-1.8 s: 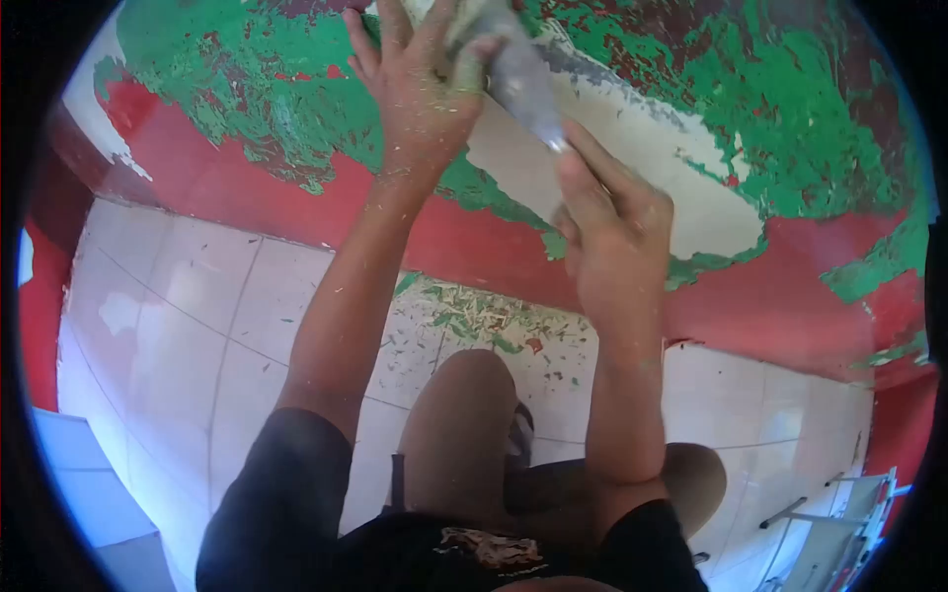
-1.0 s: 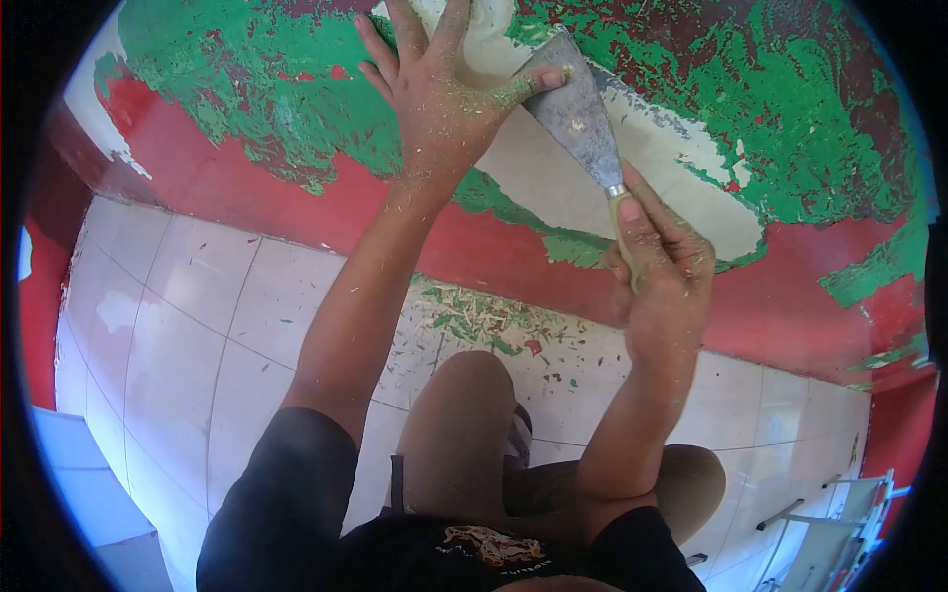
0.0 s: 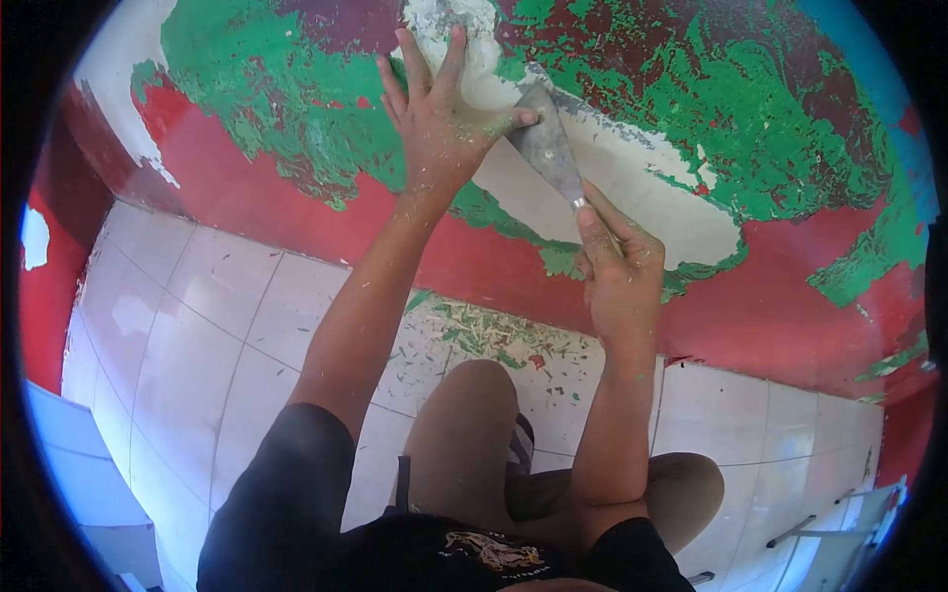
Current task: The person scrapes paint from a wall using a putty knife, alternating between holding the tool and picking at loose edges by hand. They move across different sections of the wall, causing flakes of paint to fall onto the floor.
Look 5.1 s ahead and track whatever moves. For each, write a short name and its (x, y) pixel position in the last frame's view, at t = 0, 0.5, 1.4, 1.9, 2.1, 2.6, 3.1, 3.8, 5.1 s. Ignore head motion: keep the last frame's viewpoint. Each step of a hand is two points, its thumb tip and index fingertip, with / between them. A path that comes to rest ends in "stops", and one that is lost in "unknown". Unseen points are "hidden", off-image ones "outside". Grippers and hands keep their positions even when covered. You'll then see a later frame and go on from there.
metal putty knife with pale green handle: (558, 166) (555, 161) (557, 138) (557, 142) (508, 144) (551, 164) (553, 165) (552, 160) (539, 159)
left hand: (535, 114)/(467, 35) (537, 114)/(458, 30) (539, 117)/(465, 30) (538, 120)/(469, 29) (517, 116)/(450, 33) (530, 125)/(456, 26) (531, 119)/(449, 27) unknown
right hand: (580, 210)/(576, 186) (579, 195)/(579, 174) (581, 195)/(585, 166) (581, 190)/(582, 162) (533, 181)/(532, 153) (573, 204)/(576, 184) (574, 206)/(581, 182) (576, 197)/(582, 176) (562, 195)/(568, 180)

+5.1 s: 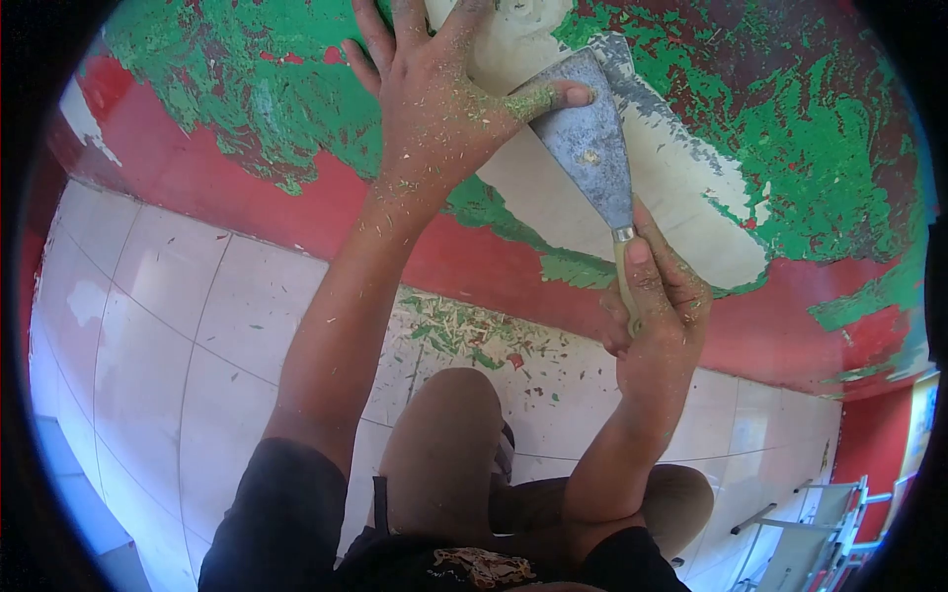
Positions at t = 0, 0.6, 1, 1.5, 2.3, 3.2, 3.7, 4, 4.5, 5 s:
metal putty knife with pale green handle: (604, 175) (612, 175) (612, 179) (606, 161) (616, 181) (626, 176) (630, 167) (636, 181) (596, 153) (606, 170)
right hand: (633, 235)/(628, 204) (646, 239)/(636, 200) (651, 241)/(640, 204) (642, 212)/(629, 180) (648, 241)/(639, 199) (661, 240)/(645, 193) (664, 214)/(650, 166) (671, 240)/(656, 189) (643, 217)/(626, 167) (640, 223)/(629, 181)

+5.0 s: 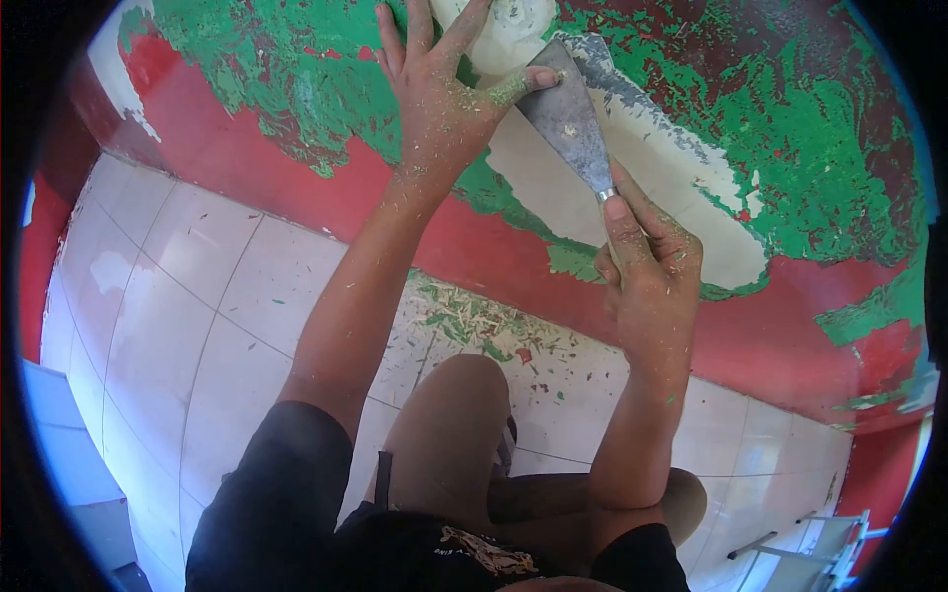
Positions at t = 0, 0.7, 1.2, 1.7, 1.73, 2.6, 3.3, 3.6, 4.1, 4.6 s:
metal putty knife with pale green handle: (584, 148) (560, 134) (582, 143) (547, 106) (553, 115) (616, 147) (605, 148) (606, 147) (598, 132) (624, 157)
right hand: (611, 191)/(609, 160) (585, 181)/(585, 147) (609, 186)/(607, 155) (583, 147)/(579, 109) (589, 157)/(584, 119) (652, 188)/(638, 157) (637, 201)/(625, 161) (642, 194)/(630, 157) (623, 180)/(623, 144) (652, 211)/(643, 173)

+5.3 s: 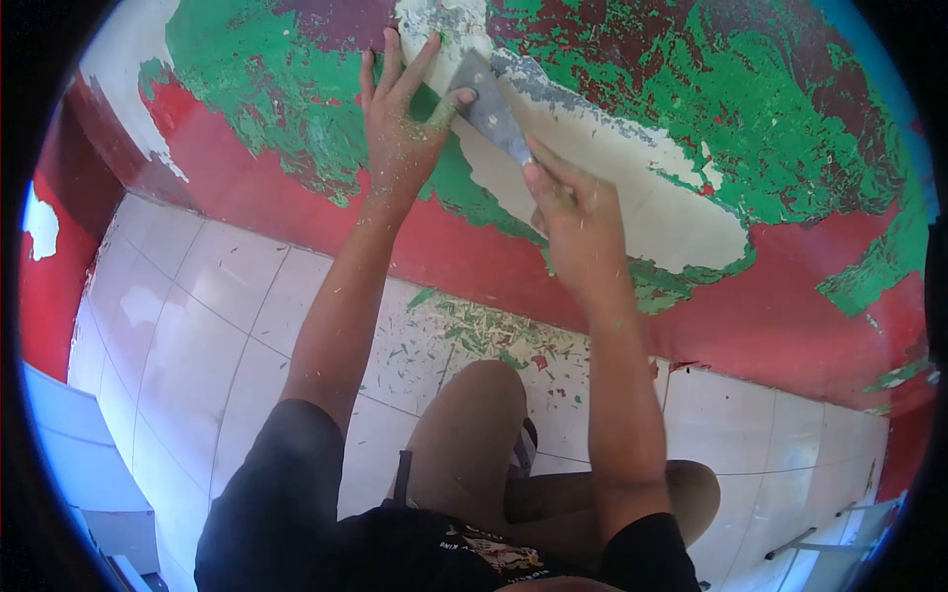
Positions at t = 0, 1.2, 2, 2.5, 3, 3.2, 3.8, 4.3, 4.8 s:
metal putty knife with pale green handle: (508, 133) (539, 148) (542, 176) (540, 171) (492, 98) (520, 131) (545, 174) (526, 125) (547, 173)
left hand: (475, 94)/(437, 38) (522, 97)/(460, 20) (535, 119)/(469, 17) (538, 116)/(482, 14) (476, 59)/(448, 13) (507, 86)/(440, 16) (539, 124)/(452, 14) (506, 71)/(449, 12) (538, 117)/(447, 21)
right hand: (530, 166)/(531, 144) (561, 178)/(558, 164) (561, 214)/(555, 190) (564, 215)/(553, 193) (527, 117)/(528, 101) (537, 169)/(533, 145) (569, 216)/(558, 193) (555, 145)/(544, 134) (569, 217)/(562, 193)

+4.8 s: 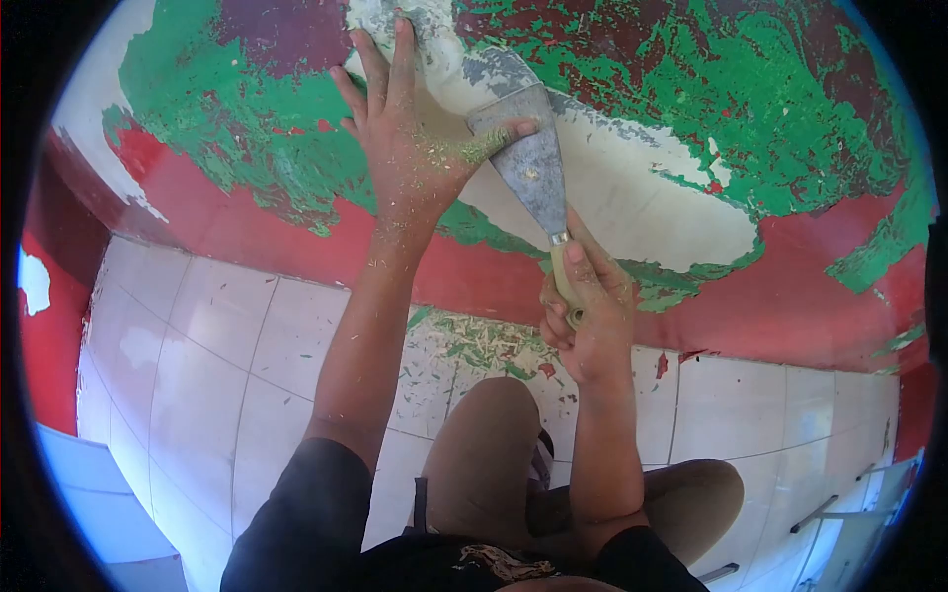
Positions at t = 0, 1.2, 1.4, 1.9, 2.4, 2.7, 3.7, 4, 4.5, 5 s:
metal putty knife with pale green handle: (542, 192) (523, 143) (503, 145) (549, 197) (556, 193) (535, 156) (537, 157) (538, 156) (558, 162) (554, 161)
left hand: (525, 125)/(407, 26) (493, 82)/(413, 24) (480, 84)/(416, 24) (537, 133)/(428, 24) (538, 114)/(412, 27) (510, 92)/(420, 22) (513, 90)/(413, 25) (495, 75)/(421, 29) (528, 105)/(419, 27) (527, 102)/(415, 24)
right hand: (572, 242)/(559, 210) (566, 166)/(551, 151) (530, 176)/(526, 152) (586, 243)/(566, 214) (602, 235)/(572, 210) (576, 185)/(559, 169) (586, 189)/(566, 173) (577, 183)/(559, 167) (594, 210)/(569, 180) (590, 198)/(574, 168)

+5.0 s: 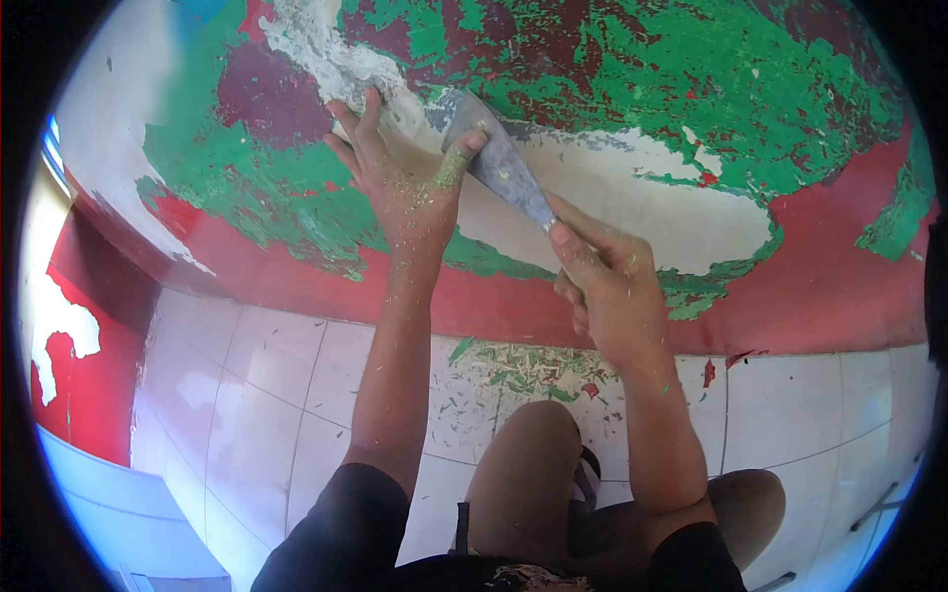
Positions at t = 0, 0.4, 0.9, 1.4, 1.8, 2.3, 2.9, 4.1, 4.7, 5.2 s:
metal putty knife with pale green handle: (520, 189) (483, 202) (483, 201) (497, 195) (508, 182) (478, 188) (487, 195) (488, 177) (452, 157) (492, 179)
left hand: (488, 138)/(373, 90) (451, 152)/(376, 110) (454, 136)/(338, 55) unknown
right hand: (552, 220)/(544, 192) (508, 242)/(502, 230) (510, 252)/(507, 205) (515, 230)/(524, 188) (528, 197)/(538, 163) (504, 247)/(511, 197) (516, 250)/(529, 210) (497, 220)/(510, 180) (486, 186)/(502, 158) (523, 223)/(536, 191)

